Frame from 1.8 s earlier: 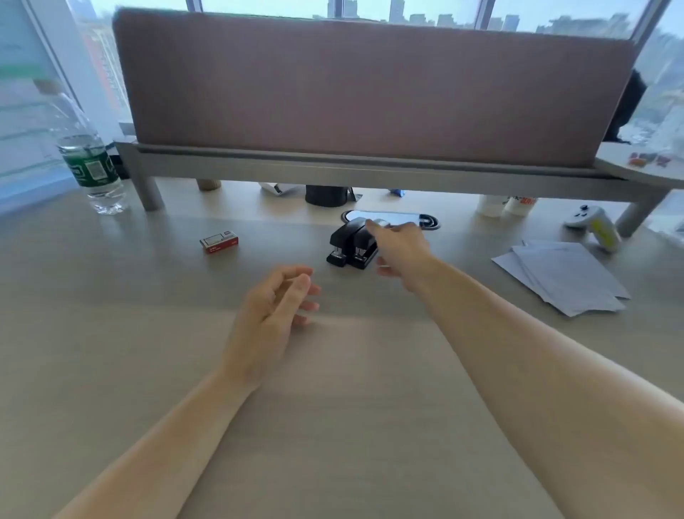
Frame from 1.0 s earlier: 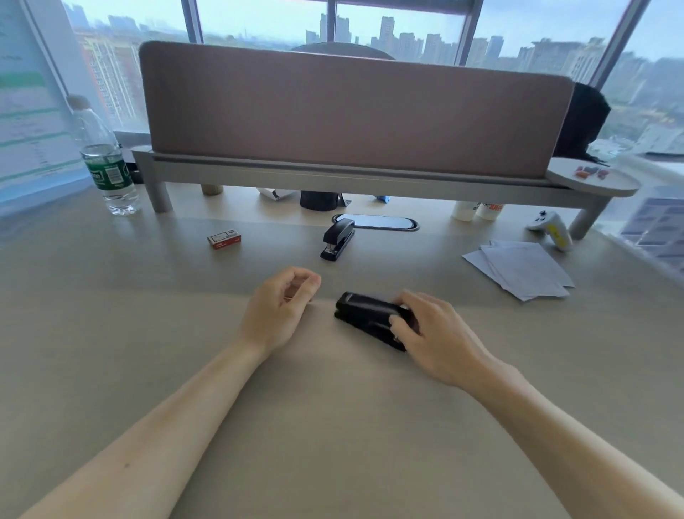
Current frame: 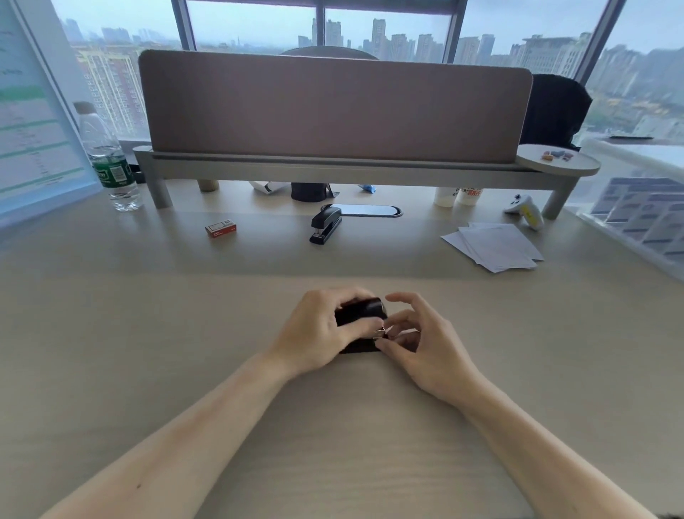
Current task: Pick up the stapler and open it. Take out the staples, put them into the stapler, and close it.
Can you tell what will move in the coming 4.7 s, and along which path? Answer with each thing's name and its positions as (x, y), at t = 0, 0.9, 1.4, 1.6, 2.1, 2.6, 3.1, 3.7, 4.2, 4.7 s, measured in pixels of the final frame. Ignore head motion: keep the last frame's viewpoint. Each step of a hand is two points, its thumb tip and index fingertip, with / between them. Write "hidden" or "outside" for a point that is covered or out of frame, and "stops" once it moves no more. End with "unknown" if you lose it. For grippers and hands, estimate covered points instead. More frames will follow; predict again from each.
black stapler: (357, 324) (317, 331) (313, 331) (313, 331) (314, 340) stops
small red and white staple box: (221, 228) (221, 228) (221, 228) (221, 228) (221, 228) (221, 228) (236, 232) (329, 282) (333, 300) (342, 302)
left hand: (378, 321)/(379, 308) (253, 339)/(249, 318) (253, 343)/(256, 324) (254, 342)/(258, 324) (255, 322)/(255, 318) (242, 235)/(237, 231) (231, 237)/(238, 227) (327, 291)/(329, 276) (326, 312)/(330, 287) (338, 313)/(340, 298)
right hand: (378, 342)/(386, 302) (378, 339)/(380, 308) (379, 339)/(375, 326) (379, 340)/(375, 326) (373, 344)/(372, 338) (369, 349)/(368, 329) (369, 345)/(366, 333) (369, 345)/(367, 333) (396, 299)/(379, 300) (384, 285)/(370, 285)

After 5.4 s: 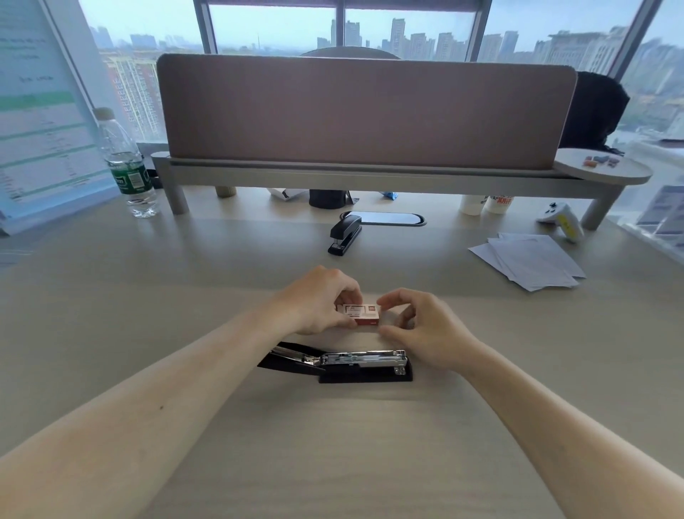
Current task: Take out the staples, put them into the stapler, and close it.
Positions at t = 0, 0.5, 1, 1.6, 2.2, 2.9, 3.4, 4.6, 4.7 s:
black stapler: (332, 366) (332, 366) (332, 366) (332, 366) (332, 366) (332, 366) (332, 366) (361, 360) (364, 359)
strip of staples: hidden hidden (336, 310) (338, 310) (350, 258) (385, 300) (383, 335) (373, 363) (380, 362)
left hand: (355, 324)/(360, 307) (337, 322)/(339, 301) (330, 318)/(331, 297) (335, 316)/(333, 311) (343, 271)/(350, 259) (377, 306)/(376, 298) (378, 338)/(382, 335) (375, 366)/(375, 359) (382, 370)/(388, 358)
right hand: (380, 329)/(377, 308) (371, 320)/(368, 302) (371, 319)/(368, 302) (371, 319)/(367, 302) (385, 287)/(383, 273) (386, 311)/(386, 304) (397, 349)/(400, 320) (404, 367)/(400, 356) (404, 366)/(399, 355)

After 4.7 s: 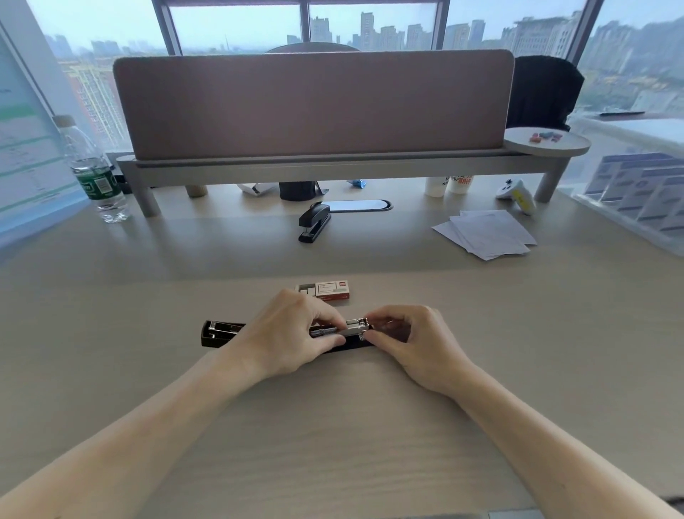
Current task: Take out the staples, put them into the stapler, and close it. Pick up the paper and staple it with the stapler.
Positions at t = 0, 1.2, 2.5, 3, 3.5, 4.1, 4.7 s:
black stapler: (333, 333) (329, 327) (376, 333) (376, 333) (376, 333) (376, 333) (338, 338)
white sheet of paper: (494, 231) (494, 231) (494, 231) (490, 231) (501, 210) (413, 324) (378, 353)
left hand: (346, 337)/(351, 326) (335, 330)/(331, 310) (376, 284)/(352, 321) (398, 280)/(370, 312) (399, 280)/(371, 314) (336, 303)/(309, 344) (344, 302)/(324, 348)
right hand: (368, 334)/(363, 325) (365, 338)/(364, 331) (492, 221)/(488, 228) (489, 242)/(516, 240) (526, 219)/(520, 223) (427, 352)/(426, 321) (392, 334)/(396, 345)

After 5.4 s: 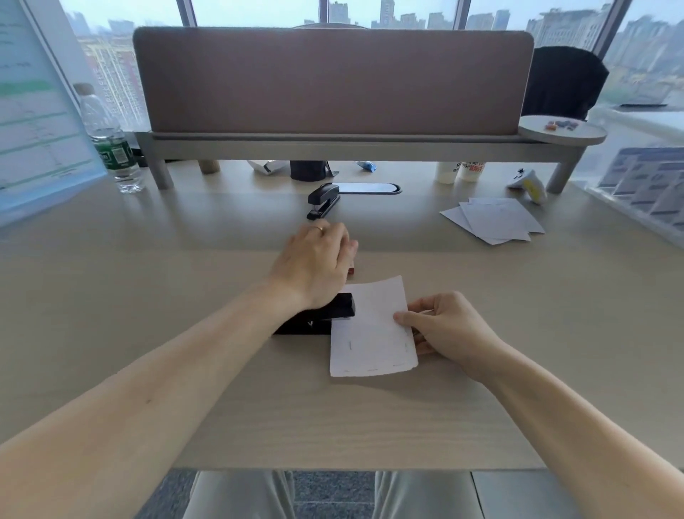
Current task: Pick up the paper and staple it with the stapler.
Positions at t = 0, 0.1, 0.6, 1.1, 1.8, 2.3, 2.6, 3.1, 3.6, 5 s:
black stapler: (318, 315) (320, 317) (323, 314) (325, 319) (326, 321) (328, 324) (331, 325) (322, 317) (312, 317) (312, 317)
white sheet of paper: (373, 329) (371, 330) (360, 323) (365, 323) (364, 321) (365, 322) (365, 322) (363, 323) (391, 308) hidden
left hand: (349, 242)/(343, 254) (358, 248)/(356, 245) (370, 249)/(366, 242) (369, 259)/(366, 251) (368, 258)/(365, 256) (369, 264)/(369, 255) (371, 267)/(369, 253) (371, 245)/(363, 241) (362, 290)/(356, 285) unknown
right hand: (396, 316)/(393, 323) (395, 316)/(393, 324) (387, 312)/(387, 322) (387, 311)/(389, 320) (388, 312)/(390, 323) (388, 312)/(390, 323) (388, 312)/(390, 321) (389, 313)/(389, 323) (420, 302)/(417, 313) unknown

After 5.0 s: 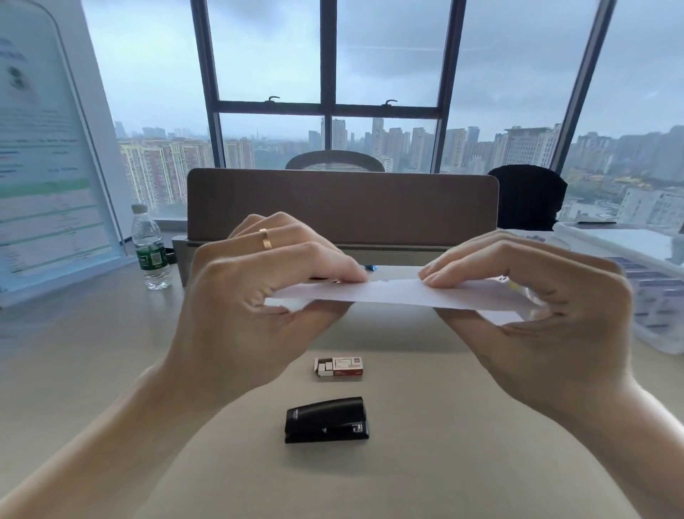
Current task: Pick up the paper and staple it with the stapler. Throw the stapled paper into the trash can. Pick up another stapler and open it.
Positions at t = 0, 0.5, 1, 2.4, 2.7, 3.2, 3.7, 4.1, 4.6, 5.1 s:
white sheet of paper: hidden hidden (405, 300) outside outside outside outside hidden hidden hidden

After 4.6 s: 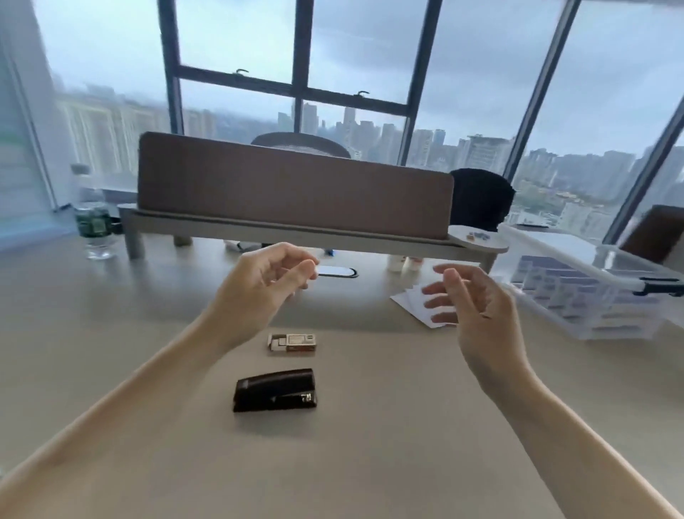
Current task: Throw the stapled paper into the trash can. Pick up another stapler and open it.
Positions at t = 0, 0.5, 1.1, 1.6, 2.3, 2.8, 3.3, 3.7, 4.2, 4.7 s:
black stapler: (275, 391) (275, 391) (273, 387) (308, 303) (311, 286) (314, 293) stops
black stapler: (287, 282) (287, 282) (287, 282) (287, 282) (287, 282) (287, 282) (291, 276) (285, 278) (277, 363) (293, 378)
left hand: (307, 264)/(317, 269) (269, 313)/(279, 316) (279, 381)/(280, 365) (235, 323)/(252, 332) (226, 320)/(247, 332) (232, 321)/(249, 335) (291, 275)/(284, 269) (277, 273)/(280, 266) (248, 359)/(268, 339) (304, 408)/(307, 379)
right hand: (451, 272)/(434, 276) (373, 309)/(360, 314) (287, 392)/(286, 369) (317, 304)/(327, 303) (310, 288)/(331, 282) (321, 309)/(335, 311) (321, 358)/(334, 334) (326, 358)/(333, 339) (325, 370)/(331, 349) (317, 394)/(317, 378)

